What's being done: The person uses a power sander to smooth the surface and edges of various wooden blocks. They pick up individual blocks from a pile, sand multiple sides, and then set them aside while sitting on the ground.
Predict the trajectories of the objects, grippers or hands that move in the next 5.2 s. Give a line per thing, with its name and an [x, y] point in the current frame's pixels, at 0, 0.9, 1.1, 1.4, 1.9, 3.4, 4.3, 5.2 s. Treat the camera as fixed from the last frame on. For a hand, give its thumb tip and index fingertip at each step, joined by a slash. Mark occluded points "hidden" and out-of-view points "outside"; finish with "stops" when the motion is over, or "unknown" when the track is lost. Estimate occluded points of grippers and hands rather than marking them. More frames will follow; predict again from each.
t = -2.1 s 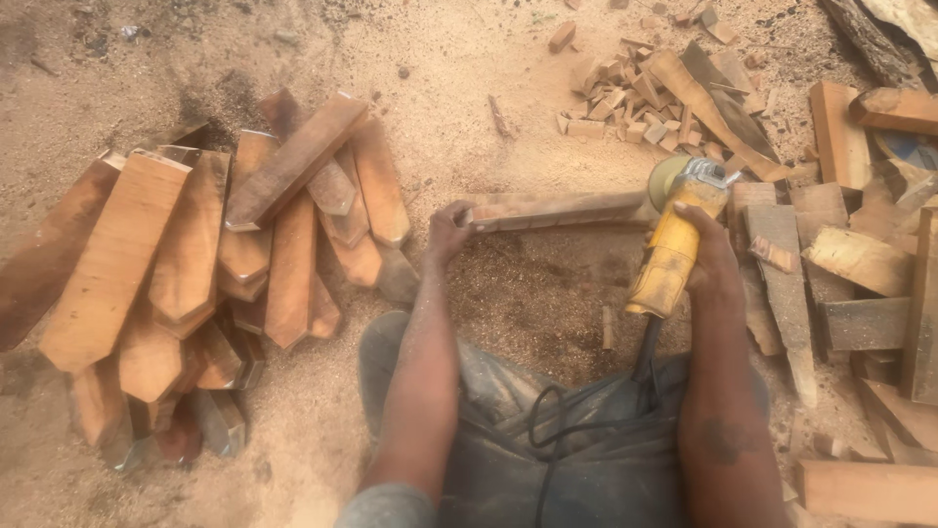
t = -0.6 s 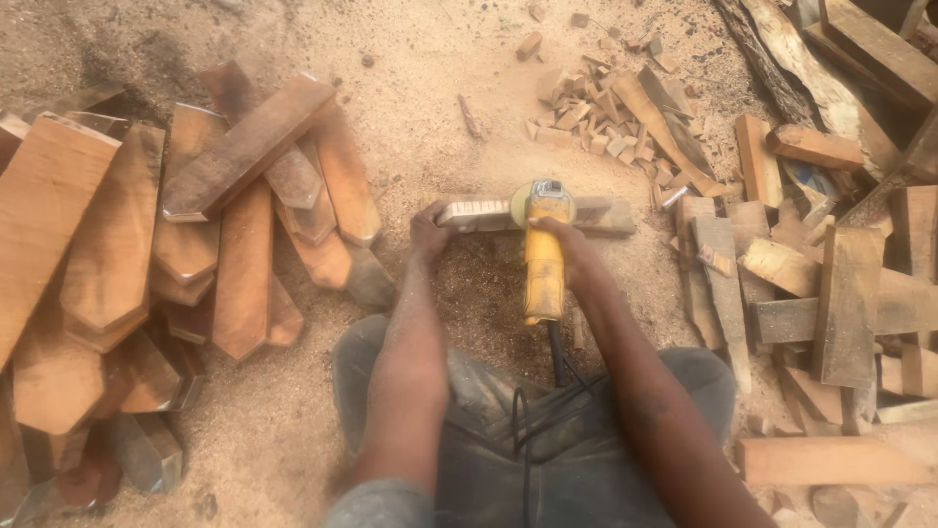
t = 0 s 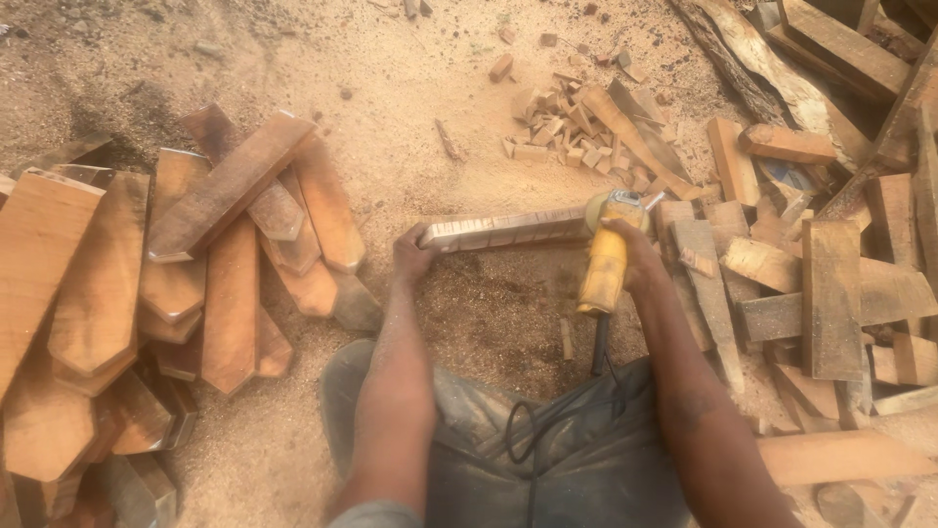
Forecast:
yellow power sander: [610, 251] [695, 253] [693, 259] [685, 262] [629, 269] [530, 277] [547, 283] [508, 305]
pale striped pointed wooden block: [513, 229] [503, 257] [484, 256] [481, 273] [504, 268] [480, 271] [476, 267] [510, 251]
left hand: [443, 248]/[438, 230] [500, 273]/[487, 268] [482, 272]/[477, 270] [480, 280]/[479, 280] [487, 279]/[479, 281] [478, 313]/[436, 283] [461, 292]/[433, 282] [390, 302]/[396, 282]
right hand: [601, 222]/[600, 229] [707, 232]/[689, 224] [705, 238]/[687, 229] [697, 241]/[678, 230] [627, 246]/[619, 240] [512, 272]/[515, 267] [532, 276]/[533, 270] [492, 309]/[492, 301]

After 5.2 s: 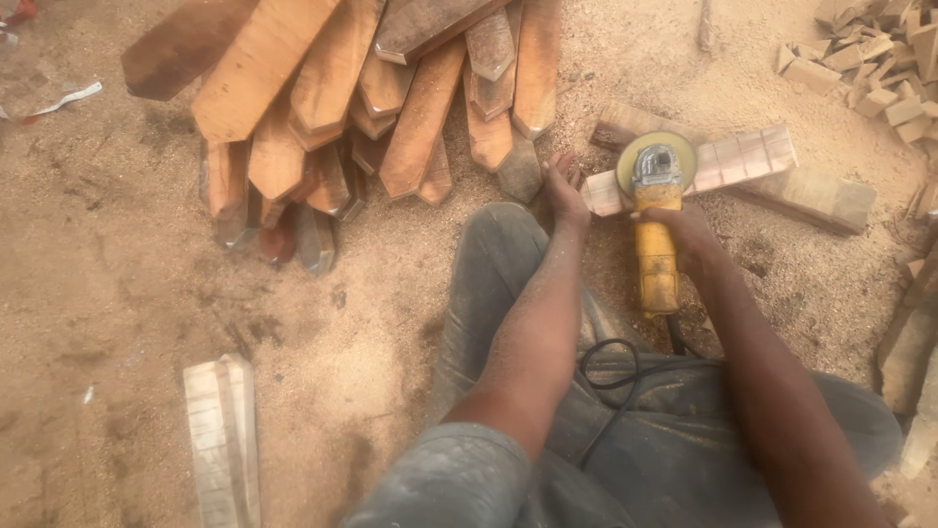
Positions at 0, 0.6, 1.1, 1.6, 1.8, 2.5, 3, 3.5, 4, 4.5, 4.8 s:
yellow power sander: [657, 223] [653, 228] [722, 224] [727, 227] [704, 224] hidden hidden hidden hidden [898, 298] [917, 302]
pale striped pointed wooden block: [695, 169] [677, 174] [643, 185] [646, 182] [640, 188] [691, 164] [610, 142] [250, 262] [265, 324] stops
brown pointed wooden block: [440, 21] [440, 21] [440, 21] [440, 21] [440, 21] [440, 21] [440, 21] [440, 21] [440, 21] [440, 21] [391, 13]
left hand: [545, 165]/[560, 151] [535, 166]/[545, 157] [541, 163]/[546, 155] [546, 163]/[549, 156] [551, 161]/[553, 154] [648, 171]/[660, 137] [613, 162]/[563, 101] [223, 351]/[168, 354] [355, 286]/[358, 289] [342, 141]/[336, 140] [408, 65]/[382, 8]
right hand: [639, 218]/[642, 214] [631, 226]/[637, 220] [712, 200]/[717, 199] [717, 206]/[723, 202] [691, 209]/[695, 207] [609, 132]/[624, 129] [607, 168]/[619, 166] [636, 182]/[644, 182] [690, 224]/[685, 220] [896, 262]/[864, 246] outside/[907, 245]

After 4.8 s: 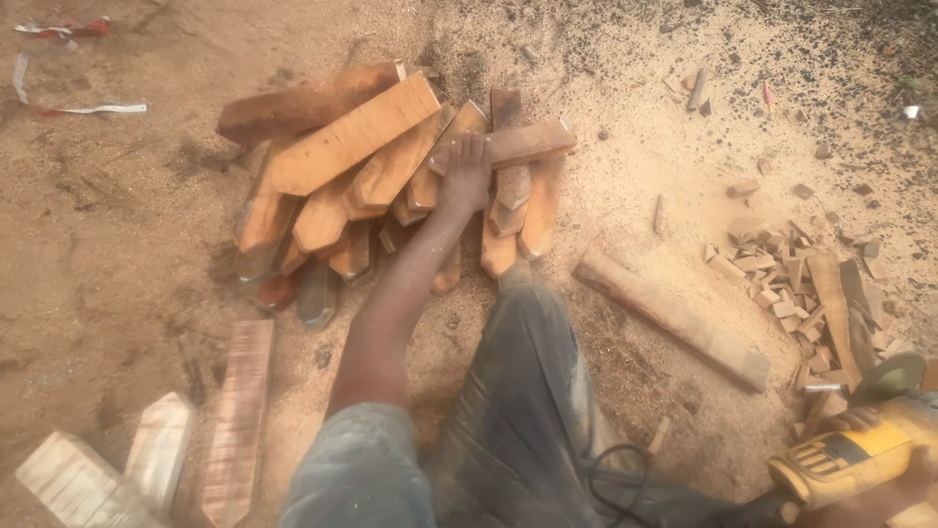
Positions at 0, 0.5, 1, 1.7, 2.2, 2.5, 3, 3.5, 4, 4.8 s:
yellow power sander: [868, 447] [844, 399] [828, 394] [729, 346] [656, 306] [690, 324] [780, 360] [696, 315] [782, 356] [704, 333]
brown pointed wooden block: [503, 147] [531, 142] [714, 297] [688, 307] [704, 309] [699, 301] [694, 299] [684, 286] [701, 293] [650, 299]
left hand: [483, 182]/[480, 139] [499, 176]/[500, 144] [660, 279]/[667, 276] [632, 296]/[635, 281] [634, 294]/[639, 277] [630, 289]/[634, 272] [625, 285]/[629, 267] [624, 278]/[630, 262] [633, 278]/[640, 260] [596, 260]/[592, 286]
right hand: [886, 415]/[853, 402] [881, 394]/[845, 375] [867, 386]/[830, 368] [727, 317]/[725, 322] [650, 285]/[646, 290] [688, 298]/[685, 307] [785, 332]/[775, 341] [694, 290]/[690, 299] [790, 331]/[780, 338] [698, 309]/[695, 318]

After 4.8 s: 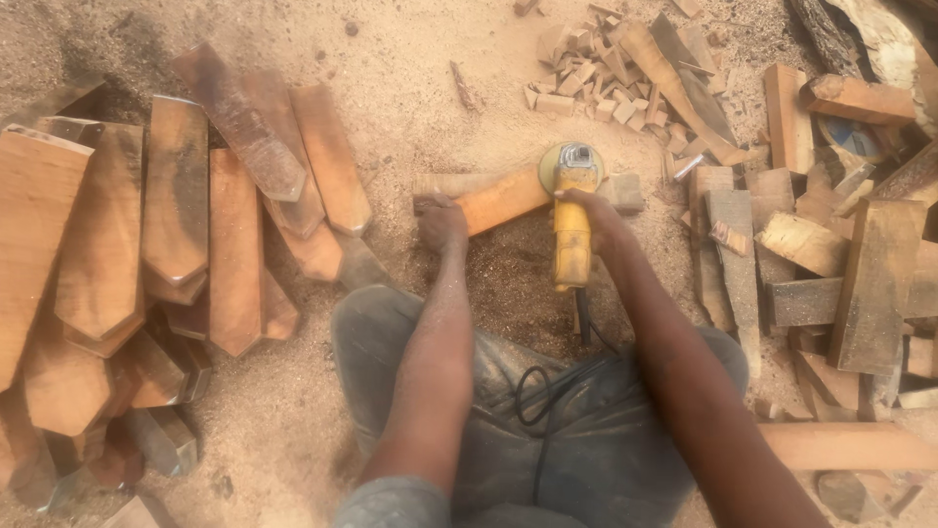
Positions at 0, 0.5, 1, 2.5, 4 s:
yellow power sander: [573, 216] [604, 200] [592, 199] [594, 203] [743, 146]
brown pointed wooden block: [510, 198] [521, 189] [508, 197] [513, 188] [560, 157]
left hand: [437, 191]/[450, 219] [441, 189]/[456, 216] [438, 197]/[451, 221] [436, 194]/[444, 213] [547, 151]/[557, 140]
right hand: [555, 198]/[558, 201] [594, 174]/[592, 181] [577, 176]/[575, 182] [581, 176]/[579, 184] [767, 113]/[752, 104]

